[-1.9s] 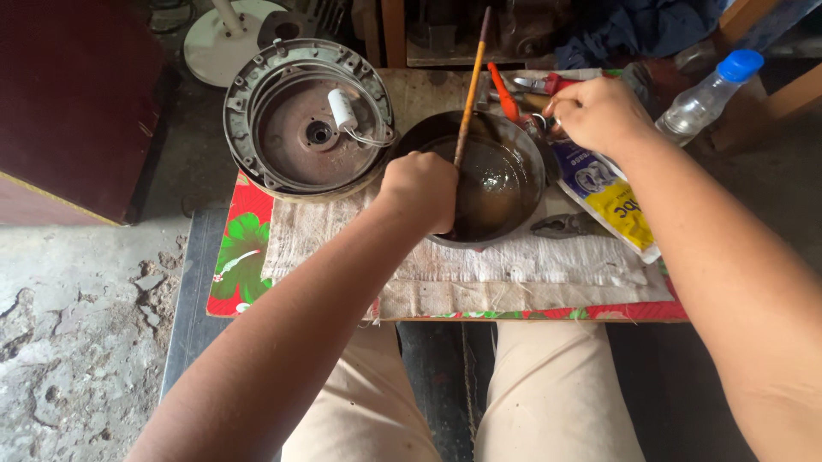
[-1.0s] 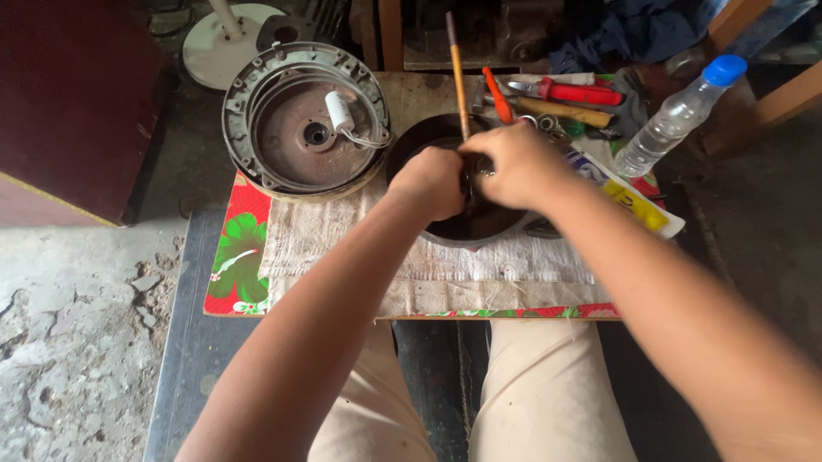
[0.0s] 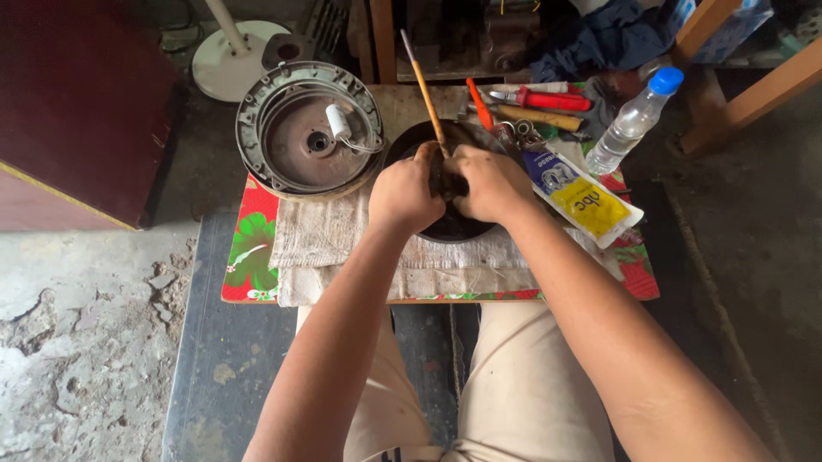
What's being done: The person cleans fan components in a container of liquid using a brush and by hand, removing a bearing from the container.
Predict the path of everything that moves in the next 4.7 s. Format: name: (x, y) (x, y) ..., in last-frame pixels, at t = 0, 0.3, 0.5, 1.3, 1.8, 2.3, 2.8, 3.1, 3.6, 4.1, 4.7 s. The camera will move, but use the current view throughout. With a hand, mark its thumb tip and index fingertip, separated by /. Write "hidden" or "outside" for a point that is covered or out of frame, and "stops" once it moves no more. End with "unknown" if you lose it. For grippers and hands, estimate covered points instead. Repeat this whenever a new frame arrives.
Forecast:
small metal ball bearing: (448, 185) (450, 189) (452, 192) (454, 169) (453, 133) (436, 160) (445, 147) (450, 139) (435, 183) (432, 177) (440, 156)
left hand: (432, 196)/(434, 143) (432, 197)/(437, 158) (431, 196)/(436, 157) (439, 186)/(443, 166) (429, 95)/(444, 72) (398, 95)/(431, 85) (422, 107)/(447, 98) (414, 103)/(433, 96) (398, 107)/(435, 101) stops
right hand: (458, 203)/(446, 173) (458, 210)/(446, 187) (455, 217)/(445, 195) (454, 185)/(452, 156) (463, 151)/(464, 124) (446, 162)/(451, 128) (473, 110)/(496, 98) (457, 139)/(473, 123) (442, 169)/(450, 146) (439, 166)/(446, 148) (449, 150)/(457, 139)

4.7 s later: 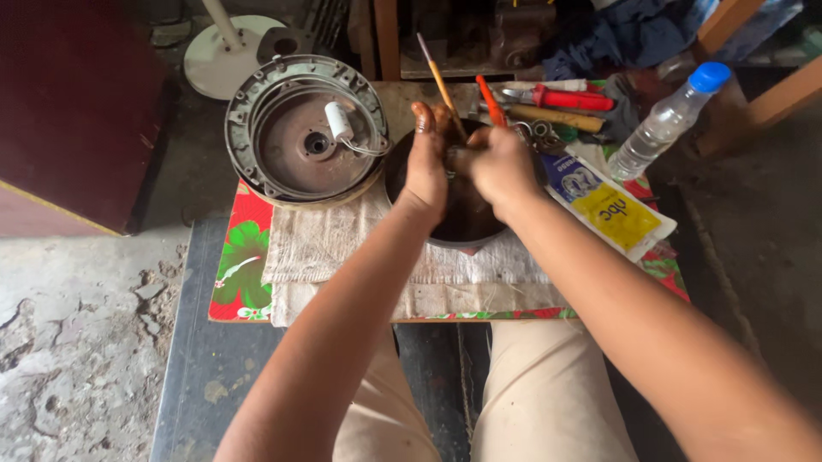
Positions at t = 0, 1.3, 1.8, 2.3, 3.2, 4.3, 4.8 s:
small metal ball bearing: (452, 163) (442, 138) (433, 180) (450, 188) stops
thin wooden-handled paintbrush: (451, 109) (451, 109) (493, 106) (506, 118) (498, 141) (490, 129) (472, 128)
left hand: (413, 107)/(447, 102) (430, 148)/(435, 139) (422, 179)/(426, 169) (435, 185)/(442, 176) (435, 190)/(438, 180) (432, 193)/(441, 181) (432, 189)/(438, 175)
right hand: (462, 157)/(470, 145) (470, 176)/(479, 142) (455, 146)/(456, 152) (466, 153)/(477, 145) (467, 179)/(479, 170) (473, 160)/(482, 128) (454, 169)/(469, 139)

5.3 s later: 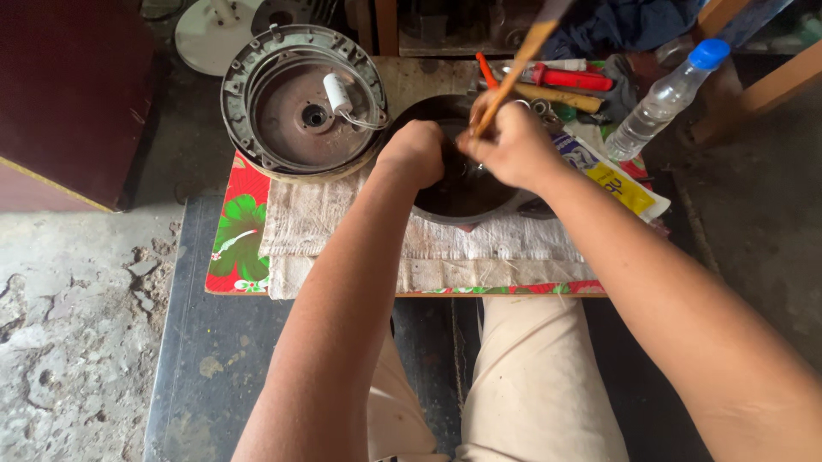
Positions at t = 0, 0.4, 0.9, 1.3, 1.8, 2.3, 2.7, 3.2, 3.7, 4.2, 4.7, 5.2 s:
small metal ball bearing: (450, 158) (449, 154) (451, 172) (450, 168) (447, 172) (442, 161) (438, 152) (433, 141) hidden hidden hidden hidden
thin wooden-handled paintbrush: (506, 85) (513, 77) (532, 57) (512, 82) (512, 81) hidden hidden hidden hidden hidden hidden hidden
wide orange-handled paintbrush: (491, 81) (491, 81) (491, 81) (491, 81) (491, 81) (524, 61) (538, 60) (509, 97) (501, 115) (496, 87) (468, 105) (475, 99)
left hand: (433, 166)/(436, 154) (434, 169)/(438, 157) (446, 188)/(432, 167) (445, 185)/(433, 166) (449, 187)/(437, 157) (440, 169)/(436, 126) (434, 177)/(436, 130) (436, 144)/(436, 128) (434, 166)/(434, 155) stops
right hand: (462, 142)/(472, 117) (465, 136)/(482, 114) (493, 102)/(513, 95) (520, 101)/(521, 85) (515, 116)/(518, 101) (509, 79)/(520, 63) (536, 70)/(529, 60) (488, 119)/(493, 115) (486, 135)/(495, 129) (475, 100)/(484, 89) (463, 125)/(472, 118) (472, 122)/(480, 114)

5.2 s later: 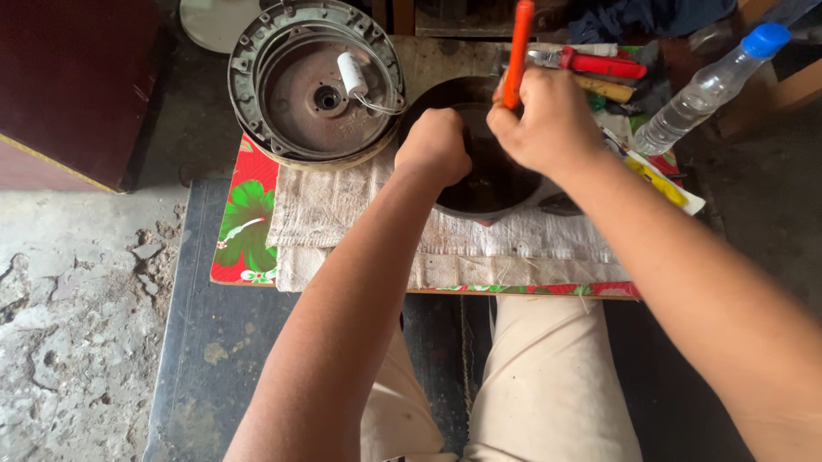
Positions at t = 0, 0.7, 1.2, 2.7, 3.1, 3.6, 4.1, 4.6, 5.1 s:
wide orange-handled paintbrush: (512, 87) (527, 85) (515, 92) (523, 74) (525, 82) (549, 80) (548, 92) (521, 79) (505, 87)
left hand: (457, 160)/(458, 143) (456, 159)/(461, 137) (464, 168)/(457, 145) (461, 158)/(459, 141) (462, 165)/(456, 146) (450, 164)/(437, 139) (458, 167)/(445, 138) (453, 164)/(452, 147) (459, 167)/(458, 155)
right hand: (498, 111)/(507, 102) (506, 108)/(506, 97) (495, 116)/(498, 104) (499, 88)/(509, 80) (503, 93)/(512, 86) (516, 97)/(520, 92) (521, 98)/(533, 90) (497, 106)/(508, 93) (483, 120)/(489, 109)

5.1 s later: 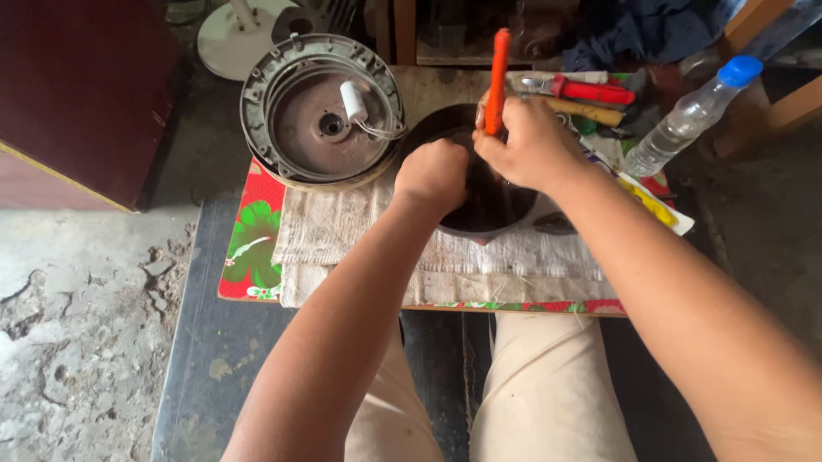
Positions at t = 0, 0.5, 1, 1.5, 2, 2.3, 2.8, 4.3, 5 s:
wide orange-handled paintbrush: (493, 115) (505, 113) (520, 100) (506, 112) (501, 116) (498, 123) (518, 126) (503, 130) (496, 137)
right hand: (474, 147)/(479, 136) (483, 134)/(494, 120) (492, 125)/(502, 113) (481, 131)/(490, 121) (477, 136)/(487, 130) (479, 139)/(486, 132) (494, 128)/(512, 119) (480, 160)/(491, 143) (469, 156)/(487, 147)

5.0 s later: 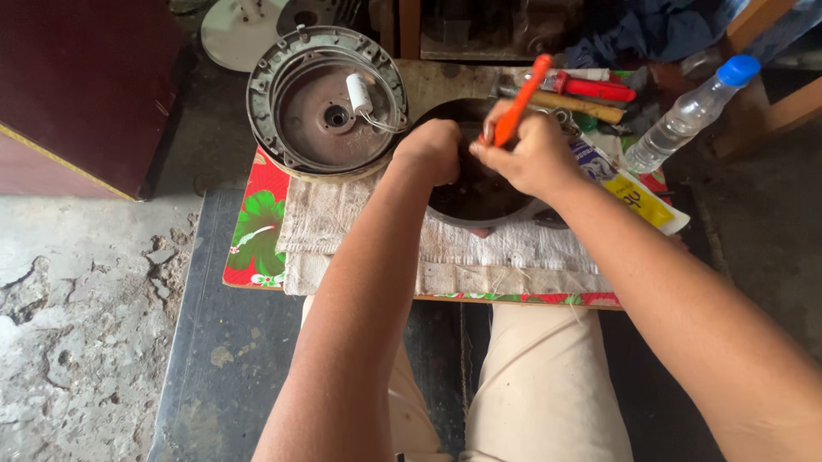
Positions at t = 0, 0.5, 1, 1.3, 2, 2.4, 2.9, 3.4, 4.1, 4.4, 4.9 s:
wide orange-handled paintbrush: (506, 126) (531, 118) (535, 109) (519, 112) (530, 110) (528, 110) (517, 110) (525, 116) (512, 118) (518, 104) (485, 113)
right hand: (478, 144)/(497, 135) (489, 142)/(510, 133) (500, 139)/(520, 129) (490, 146)/(503, 134) (493, 142)/(512, 134) (490, 140)/(509, 132) (481, 151)/(499, 138) (487, 150)/(504, 138) (501, 159)/(507, 152) (490, 144)/(499, 135) (480, 153)/(483, 144)

